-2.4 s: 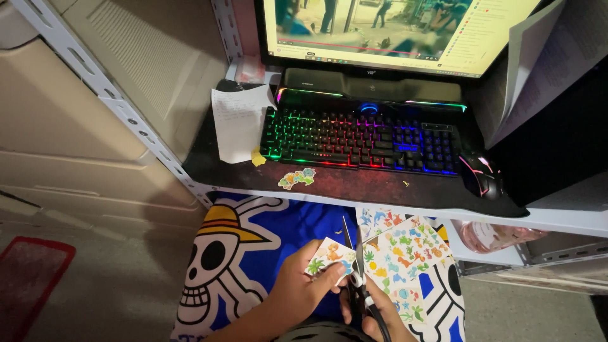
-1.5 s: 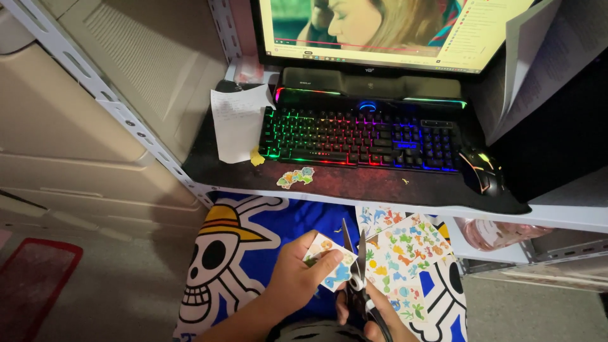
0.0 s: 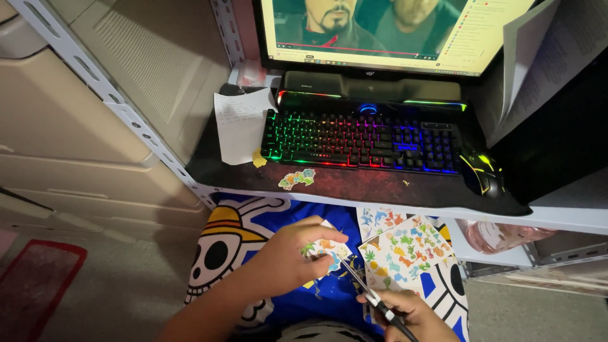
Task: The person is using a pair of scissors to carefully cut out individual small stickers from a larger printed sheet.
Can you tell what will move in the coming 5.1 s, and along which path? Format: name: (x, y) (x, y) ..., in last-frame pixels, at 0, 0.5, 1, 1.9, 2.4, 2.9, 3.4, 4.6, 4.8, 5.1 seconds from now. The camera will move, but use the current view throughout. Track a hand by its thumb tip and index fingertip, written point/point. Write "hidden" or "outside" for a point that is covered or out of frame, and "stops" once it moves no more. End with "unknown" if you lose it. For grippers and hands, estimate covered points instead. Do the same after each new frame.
black-handled scissors: (373, 298) (375, 299) (368, 298) (363, 297) (363, 293) (359, 293) (358, 294) (359, 309) (366, 311) (402, 294)
small section of sticker sheet: (328, 251) (331, 252) (331, 251) (329, 252) (339, 254) (340, 258) (339, 261) (324, 288) (320, 276) (324, 287)
tiny single sticker: hidden hidden hidden hidden hidden hidden (345, 239) (323, 271) (319, 249) (328, 244)
left hand: (328, 257)/(347, 242) (332, 258)/(352, 244) (335, 257)/(350, 240) (336, 258)/(345, 238) (333, 255)/(346, 231) (334, 260)/(343, 234) (327, 248)/(335, 242) (322, 275)/(333, 274) (316, 265)/(326, 255) (325, 246)/(332, 244)
right hand: (376, 329)/(355, 300) (377, 329)/(359, 302) (368, 328)/(352, 300) (360, 331)/(347, 296) (370, 329)/(343, 294) (364, 326)/(339, 293) (355, 327)/(340, 293) (365, 341)/(349, 305) outside/(362, 313) (410, 323)/(393, 300)

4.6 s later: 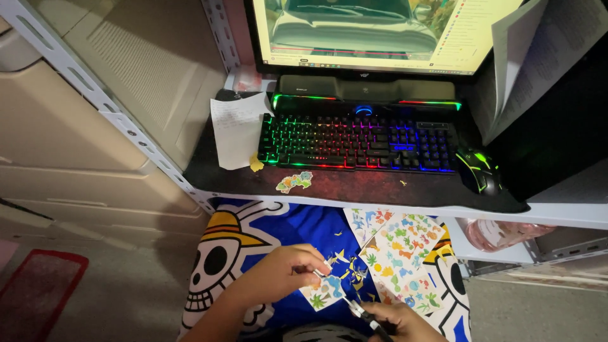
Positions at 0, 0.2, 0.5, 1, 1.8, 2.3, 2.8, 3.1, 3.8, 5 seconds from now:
black-handled scissors: (358, 311) (366, 313) (401, 295) (367, 282) (411, 233) (413, 260) (372, 229) (351, 251) (358, 249) (352, 259)
small section of sticker sheet: (322, 291) (318, 278) (322, 289) stops
tiny single sticker: (320, 274) (316, 252) (325, 246) (339, 246) (337, 238) (337, 226) (342, 194) (344, 219) (353, 225) (348, 237)
large dinosaur sticker sheet: (402, 248) (402, 248) (402, 248) (402, 248) (392, 252) (380, 270) (382, 252) stops
second dinosaur sticker sheet: (367, 222) (367, 222) (367, 222) (367, 222) (367, 222) (338, 255) (333, 259) hidden hidden hidden
left hand: (319, 278)/(331, 276) (313, 267)/(323, 258) (323, 249)/(330, 247) (335, 245)/(340, 240) (337, 235)/(341, 232) (334, 224)/(338, 221) (338, 193)/(339, 193) (342, 216)/(339, 217) (348, 225)/(345, 227) (346, 238)/(338, 244)
right hand: outside/(348, 307) outside/(362, 315) (409, 323)/(392, 300) (378, 323)/(348, 288) (409, 260)/(420, 237) (419, 287)/(423, 255) (368, 265)/(348, 229) (353, 284)/(328, 253) (357, 283)/(336, 255) (354, 292)/(332, 287)

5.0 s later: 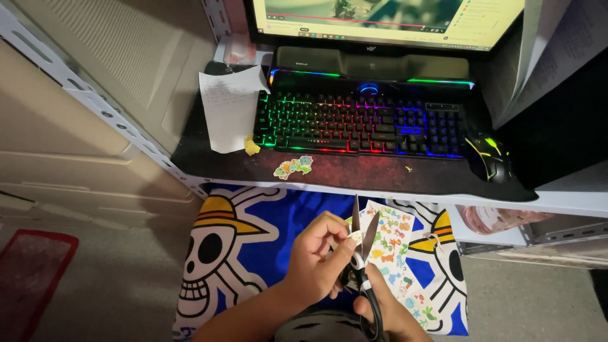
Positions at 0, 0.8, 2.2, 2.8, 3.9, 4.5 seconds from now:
right hand: (362, 302)/(335, 289) (364, 304)/(333, 295) (366, 305)/(335, 296) (363, 304)/(330, 272) stops

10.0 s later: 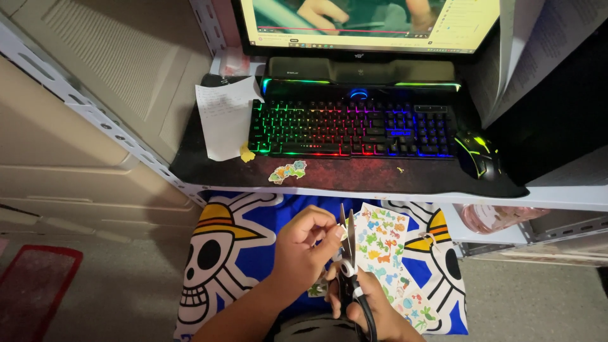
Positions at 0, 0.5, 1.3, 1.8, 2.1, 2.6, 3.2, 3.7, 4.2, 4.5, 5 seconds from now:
left hand: (339, 229)/(332, 238) (338, 229)/(332, 237) (345, 237)/(336, 248) stops

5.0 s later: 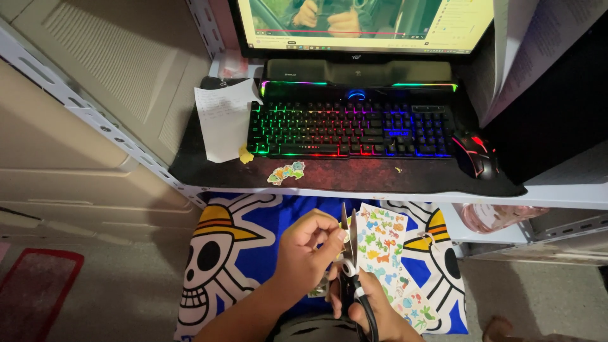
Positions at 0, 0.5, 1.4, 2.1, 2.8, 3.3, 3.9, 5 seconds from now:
left hand: (342, 232)/(336, 242) (343, 234)/(336, 245) (344, 233)/(337, 242) (346, 239)/(338, 245) (344, 238)/(340, 245) (345, 239)/(339, 248) (344, 238)/(338, 247) (346, 245)/(334, 254)
right hand: (356, 307)/(325, 278) (355, 308)/(326, 276) (354, 309)/(325, 276) (355, 305)/(326, 275) (357, 305)/(328, 289) (358, 308)/(328, 295) (358, 309)/(327, 278) (358, 313)/(328, 282)

